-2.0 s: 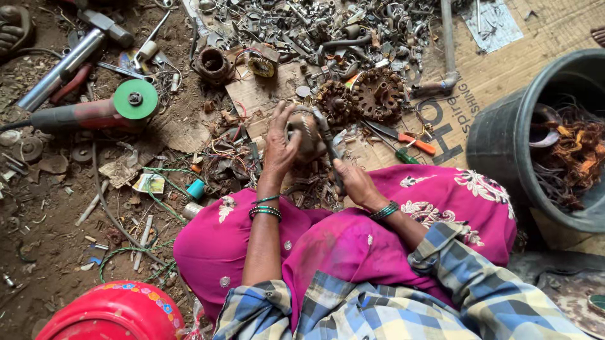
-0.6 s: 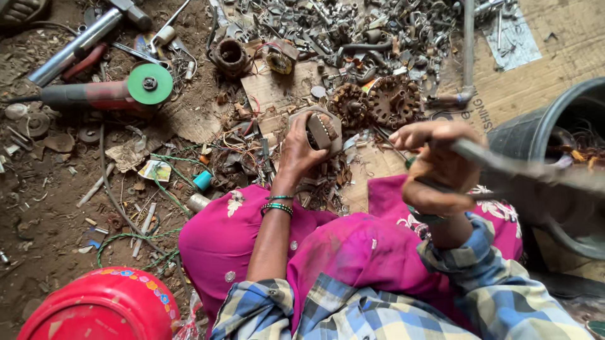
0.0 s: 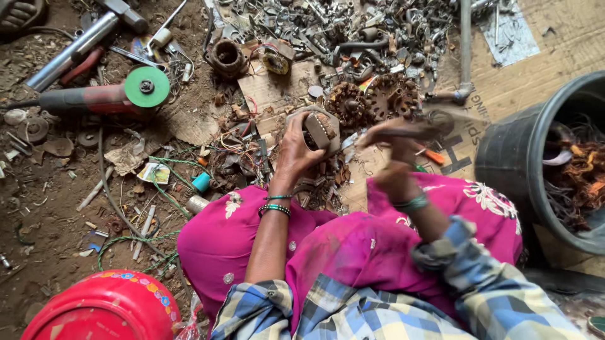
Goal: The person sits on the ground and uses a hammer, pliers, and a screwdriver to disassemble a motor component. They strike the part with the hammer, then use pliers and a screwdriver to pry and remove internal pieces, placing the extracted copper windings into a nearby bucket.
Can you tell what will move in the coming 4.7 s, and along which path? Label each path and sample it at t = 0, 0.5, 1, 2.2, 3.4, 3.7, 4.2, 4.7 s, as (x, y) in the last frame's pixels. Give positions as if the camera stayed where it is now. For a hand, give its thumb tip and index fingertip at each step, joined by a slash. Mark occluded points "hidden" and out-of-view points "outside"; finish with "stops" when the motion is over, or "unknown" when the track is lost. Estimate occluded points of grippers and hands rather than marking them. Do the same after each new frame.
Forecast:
dark metal pliers: (411, 130) (373, 152) (369, 167) (367, 158) (369, 163) stops
green-handled screwdriver: (404, 159) (404, 159) (404, 159) (404, 159) (403, 160) (404, 158) (411, 153) (370, 169)
left hand: (323, 152)/(308, 112) (328, 155)/(307, 104) (332, 138)/(305, 106) (310, 139)/(298, 114) (318, 160)/(301, 116) (320, 155)/(306, 118) (319, 162)/(317, 115) (331, 164)/(334, 140)
right hand: (375, 158)/(364, 145) (368, 169)/(367, 188) (360, 188)/(374, 180) (362, 186)/(372, 180) (408, 158)/(418, 148) (408, 165)/(418, 154) (411, 157)/(417, 150) (374, 179)/(377, 168)

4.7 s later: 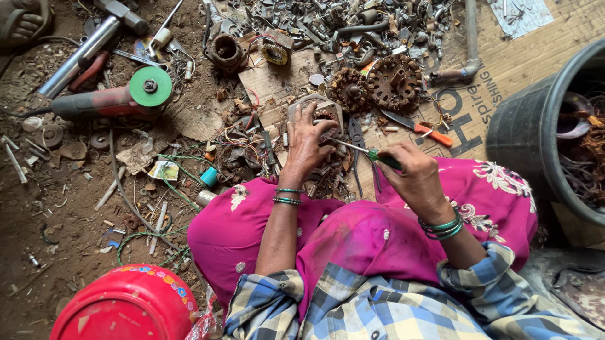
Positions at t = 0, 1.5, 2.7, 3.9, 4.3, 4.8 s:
dark metal pliers: (359, 151) (359, 151) (364, 142) (407, 186) (417, 186) (530, 259)
green-handled screwdriver: (371, 153) (351, 155) (342, 148) (350, 150) (350, 153) (348, 148)
left hand: (336, 152)/(337, 127) (336, 145)/(334, 136) (332, 144)/(329, 137) stops
right hand: (378, 163)/(380, 152) (349, 169)/(356, 149) (348, 172)/(371, 155) (397, 209)/(420, 185) (402, 211)/(428, 185) (425, 230)/(440, 213)

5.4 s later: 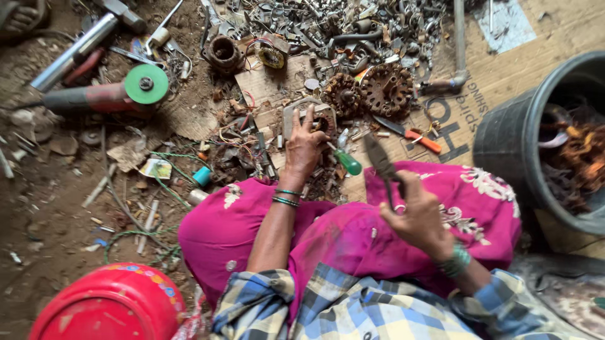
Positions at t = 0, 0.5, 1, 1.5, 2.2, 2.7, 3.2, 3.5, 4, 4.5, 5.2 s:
dark metal pliers: (386, 170) (411, 178) (360, 152) (386, 175) (331, 137) (331, 141) (343, 146) (351, 142) (352, 150) (370, 144) (441, 145)
green-handled screwdriver: (342, 157) (340, 156) (341, 154) (349, 160) (338, 161) (352, 174) (298, 140) (304, 139) (308, 138) (331, 120) (354, 125)
left hand: (328, 147)/(326, 140) (328, 146)/(327, 140) (327, 148)/(330, 135) (317, 141)/(334, 113) (341, 157)/(341, 146) (354, 164)/(361, 158) (314, 131)/(306, 124) (322, 132)/(313, 125) (325, 132)/(318, 124) (345, 127)/(337, 112) (360, 134)/(357, 118)
right hand: (390, 207)/(403, 183) (383, 189)/(401, 170) (343, 167)/(363, 145) (355, 178)/(377, 166) (344, 167)/(345, 155) (343, 165)/(344, 148) (346, 161)/(345, 151) (348, 160)/(349, 155) (354, 170)/(348, 159) (368, 177)/(378, 143) (408, 176)/(438, 142)

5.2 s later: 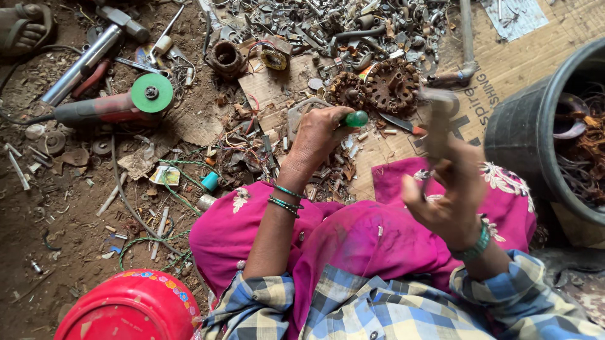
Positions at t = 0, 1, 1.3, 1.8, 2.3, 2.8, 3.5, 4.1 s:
dark metal pliers: (437, 137) (427, 123) (415, 128) (407, 128) (403, 131) (405, 132) (468, 156) (492, 134)
green-handled screwdriver: (351, 120) (342, 132) (320, 122) (324, 123) (333, 125) (334, 124) (340, 126) (331, 125)
left hand: (357, 129)/(354, 113) (345, 137)/(346, 121) (334, 123)/(330, 109) (340, 125)/(333, 111) (341, 130)/(339, 114) (344, 129)/(339, 115) (343, 131)/(343, 115) (340, 121)/(336, 109)
right hand: (405, 170)/(433, 134) (415, 171)/(453, 123) (407, 175)/(437, 126) (403, 175)/(428, 125) (401, 178)/(423, 128) (402, 179)/(425, 129) (437, 187)/(476, 154) (445, 182)/(501, 142)

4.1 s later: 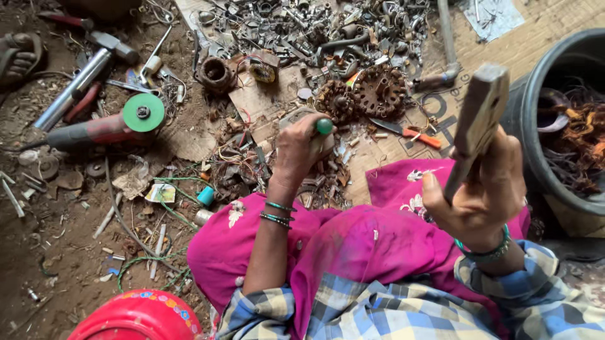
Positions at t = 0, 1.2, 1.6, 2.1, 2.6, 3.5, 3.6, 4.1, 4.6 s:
rusty square motor stator: hidden (299, 126) (296, 111) (299, 116) (308, 112) stops
dark metal pliers: (475, 127) (340, 169) (340, 169) (340, 169) (356, 156) (364, 163) (371, 170) (374, 165) (368, 135)
green-handled screwdriver: (322, 127) (259, 102) (259, 101) (260, 103) (279, 107) (297, 130) (299, 128) (302, 129) (319, 135)
left hand: (331, 123)/(326, 112) (276, 93)/(264, 86) (275, 92)/(262, 83) (279, 96)/(268, 89) (303, 107)/(292, 103) (316, 124)/(308, 115) (317, 124)/(309, 115) (320, 124)/(313, 116) (332, 129)/(325, 113)
right hand: (435, 176)/(485, 134) (304, 144)/(304, 101) (296, 130)/(298, 89) (303, 141)/(302, 90) (366, 175)/(372, 143) (359, 175)/(371, 172) (361, 166)/(365, 172) (367, 159)/(361, 169) (363, 172)/(376, 147)

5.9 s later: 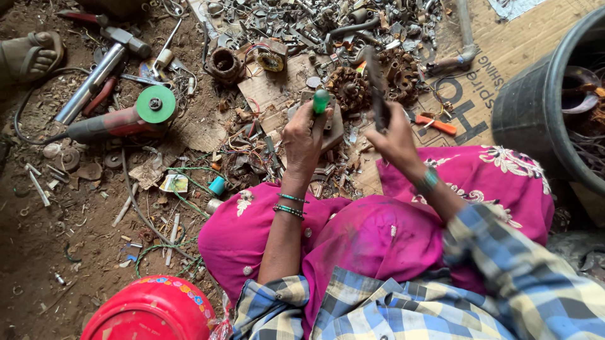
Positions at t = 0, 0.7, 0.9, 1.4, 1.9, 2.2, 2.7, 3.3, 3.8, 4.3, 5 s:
rusty square motor stator: (316, 109) (321, 119) (321, 117) (310, 115) (312, 121) (308, 121) (315, 116) stops
dark metal pliers: (377, 93) (328, 93) (339, 79) (327, 93) (324, 93) (307, 97) (356, 108) (377, 162) (377, 161) (374, 158) (371, 155)
green-handled screwdriver: (320, 104) (306, 101) (306, 105) (272, 107) (272, 105) (278, 104) (278, 106) (297, 117) (300, 117) (303, 118) (314, 120)
left hand: (328, 112)/(321, 107) (310, 107)/(307, 105) (313, 110)/(310, 105) (282, 106)/(277, 109) (282, 105)/(277, 108) (288, 105)/(282, 108) (298, 112)/(291, 105) (316, 115)/(309, 111) (320, 114)/(311, 110) (325, 116)/(313, 113) (333, 118)/(318, 114)
right hand: (370, 134)/(380, 114) (336, 120)/(333, 109) (340, 107)/(332, 99) (323, 119)/(339, 110) (326, 120)/(338, 110) (318, 114)/(324, 103) (357, 128)/(356, 130) (375, 170)/(377, 171) (373, 172)/(375, 171) stops

